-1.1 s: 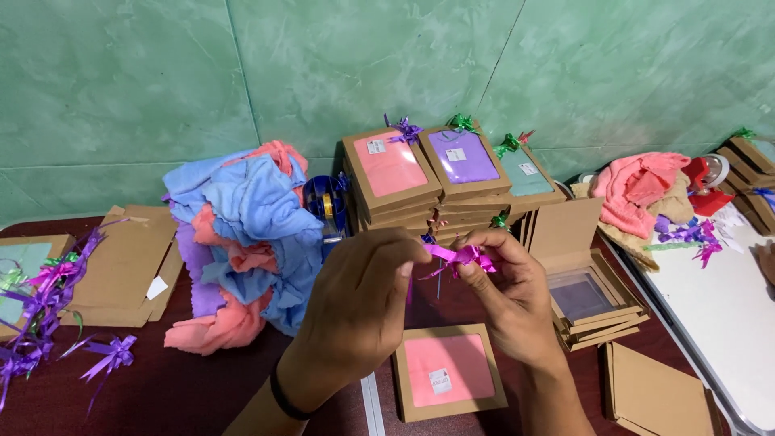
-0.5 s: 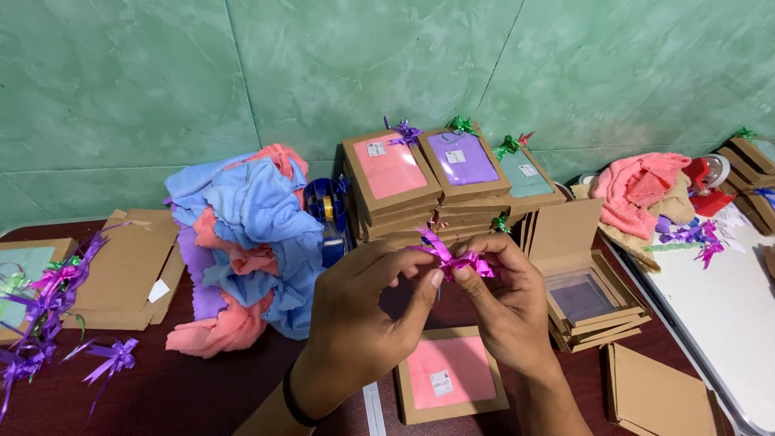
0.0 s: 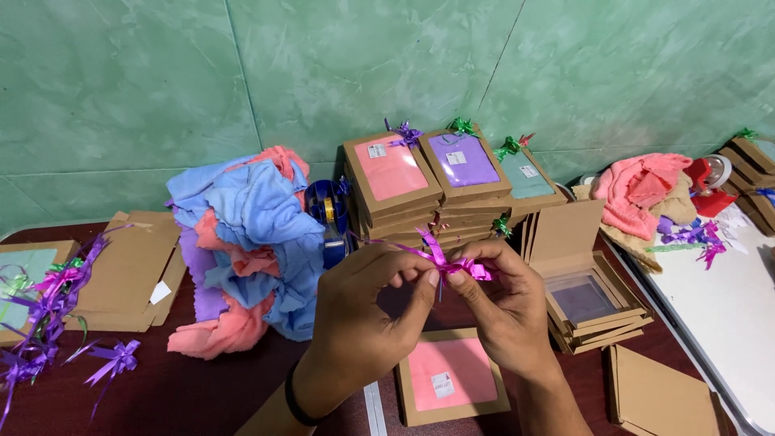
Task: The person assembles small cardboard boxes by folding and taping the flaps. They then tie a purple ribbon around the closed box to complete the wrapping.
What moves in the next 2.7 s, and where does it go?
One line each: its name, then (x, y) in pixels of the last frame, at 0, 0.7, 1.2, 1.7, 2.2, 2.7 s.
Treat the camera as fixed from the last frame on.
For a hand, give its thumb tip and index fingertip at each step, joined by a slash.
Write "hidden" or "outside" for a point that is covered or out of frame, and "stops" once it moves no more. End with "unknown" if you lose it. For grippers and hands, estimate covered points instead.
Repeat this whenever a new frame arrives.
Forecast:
magenta ribbon bow: (451, 264) (430, 250) (430, 258) (442, 257) stops
left hand: (432, 269)/(431, 278) (418, 259)/(423, 254) (423, 265)/(433, 255) (430, 267)/(435, 263) (434, 268)/(434, 267) (424, 260)/(413, 270)
right hand: (451, 275)/(457, 260) (433, 291)/(449, 254) (433, 285)/(438, 265) (443, 270)/(456, 251) (447, 268)/(453, 246) (439, 269)/(441, 247)

